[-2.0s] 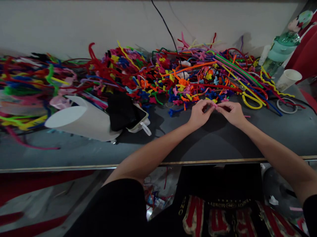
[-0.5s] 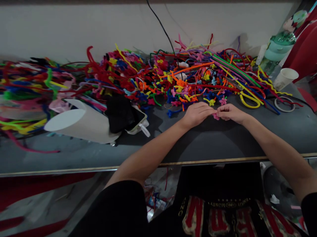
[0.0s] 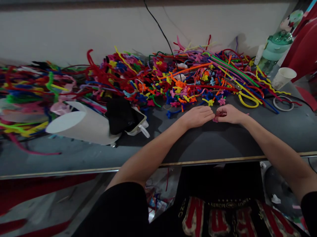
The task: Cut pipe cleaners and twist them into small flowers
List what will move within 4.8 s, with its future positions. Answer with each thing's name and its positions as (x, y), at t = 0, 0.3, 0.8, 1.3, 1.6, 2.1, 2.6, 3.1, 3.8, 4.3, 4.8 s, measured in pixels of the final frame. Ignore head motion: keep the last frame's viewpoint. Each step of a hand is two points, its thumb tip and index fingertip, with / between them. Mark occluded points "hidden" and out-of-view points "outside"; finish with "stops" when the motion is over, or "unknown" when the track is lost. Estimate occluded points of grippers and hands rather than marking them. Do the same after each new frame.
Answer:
pink pipe cleaner flower: (216, 118) (215, 114) (216, 109) (215, 111) (214, 111) (214, 110) (214, 107) (215, 107) (214, 108) (214, 107) (215, 116)
left hand: (211, 117)/(213, 119) (212, 113)/(210, 117) (215, 110)/(214, 111) (213, 110)/(214, 110) (212, 109)/(214, 111) (212, 107)/(214, 105) (209, 106)/(212, 107) (213, 108)/(215, 108) (214, 109)/(212, 107) (213, 108)/(214, 105) (214, 114)/(215, 113)
right hand: (215, 120)/(216, 120) (216, 115)/(216, 114) (217, 112)/(216, 112) (215, 112)/(215, 113) (214, 113)/(215, 114) (214, 111)/(214, 113) (217, 108)/(215, 108) (222, 101)/(220, 101) (215, 108)/(212, 110) (213, 108)/(212, 109) (214, 117)/(214, 118)

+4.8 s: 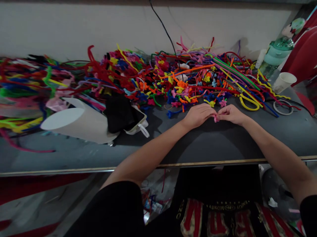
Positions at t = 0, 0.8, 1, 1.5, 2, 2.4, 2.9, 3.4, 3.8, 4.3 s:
pink pipe cleaner flower: (216, 118) (212, 115) (216, 113) (217, 115) (214, 112) (214, 112) (213, 110) (215, 113) (216, 114) (215, 110)
left hand: (215, 116)/(216, 115) (211, 113)/(213, 119) (213, 114)/(212, 114) (213, 114)/(208, 119) (213, 109)/(212, 113) (213, 109)/(211, 114) (214, 111)/(215, 108) (216, 112)/(215, 111) (218, 115)/(214, 114) (216, 110)/(212, 110)
right hand: (215, 119)/(215, 120) (216, 114)/(214, 115) (217, 113)/(214, 112) (215, 116)/(214, 114) (214, 112)/(215, 114) (214, 110)/(215, 113) (215, 110)/(215, 111) (221, 105)/(219, 103) (217, 109)/(214, 109) (218, 110)/(213, 111)

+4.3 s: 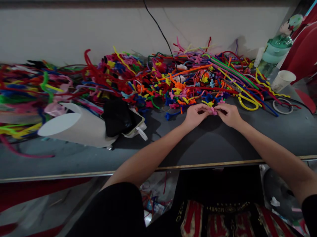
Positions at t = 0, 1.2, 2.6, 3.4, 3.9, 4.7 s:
pink pipe cleaner flower: (213, 111) (217, 120) (213, 113) (216, 104) (222, 101) (220, 102)
left hand: (214, 111)/(210, 111) (213, 118)/(215, 117) (209, 112)/(207, 116) (215, 109)/(217, 99) (222, 105)/(222, 95) (222, 106)/(223, 99)
right hand: (216, 110)/(211, 111) (216, 119)/(218, 124) (213, 115)/(211, 116) (215, 105)/(218, 108) (220, 101)/(226, 104) (219, 101)/(226, 105)

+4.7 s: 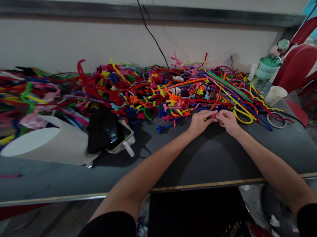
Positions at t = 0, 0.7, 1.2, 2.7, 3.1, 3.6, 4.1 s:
left hand: (217, 120)/(218, 113) (217, 121)/(219, 114) (217, 121)/(219, 117) (214, 116)/(211, 120) (214, 117)/(211, 119) (211, 114)/(210, 114) (212, 113)/(211, 112)
right hand: (213, 115)/(221, 118) (212, 116)/(221, 119) (212, 117)/(220, 119) (210, 119)/(210, 119) (210, 119)/(210, 121) (210, 116)/(210, 120) (217, 109)/(215, 115)

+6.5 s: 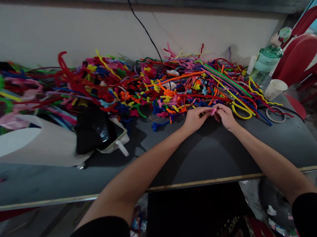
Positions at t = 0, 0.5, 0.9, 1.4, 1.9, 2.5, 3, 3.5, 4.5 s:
pink pipe cleaner flower: (214, 111) (206, 104) (211, 107) (213, 106) (212, 106) (217, 104) (215, 112) (216, 113) hidden
white toilet paper roll: (37, 143) (37, 143) (37, 143) (37, 143) (37, 143) (37, 143) (37, 143) (127, 93) (225, 102)
left hand: (211, 112)/(214, 110) (207, 105)/(206, 106) (210, 110)/(210, 115) (211, 112)/(212, 118) (209, 110)/(212, 109) (207, 107)/(210, 106) unknown
right hand: (214, 107)/(213, 112) (212, 107)/(213, 106) (210, 111)/(208, 104) (214, 106)/(211, 111) (213, 107)/(214, 95) (217, 103)/(215, 100) (215, 107)/(214, 103) (213, 113)/(211, 101) (228, 99)/(223, 97)

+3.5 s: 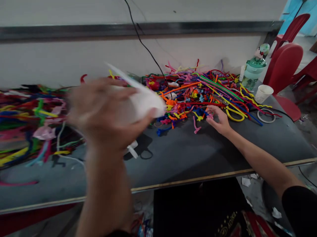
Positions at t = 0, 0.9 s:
white toilet paper roll: (136, 105) (220, 107)
left hand: (174, 118)/(159, 97) (200, 108)/(201, 108)
right hand: (207, 118)/(206, 108) (221, 105)/(217, 103)

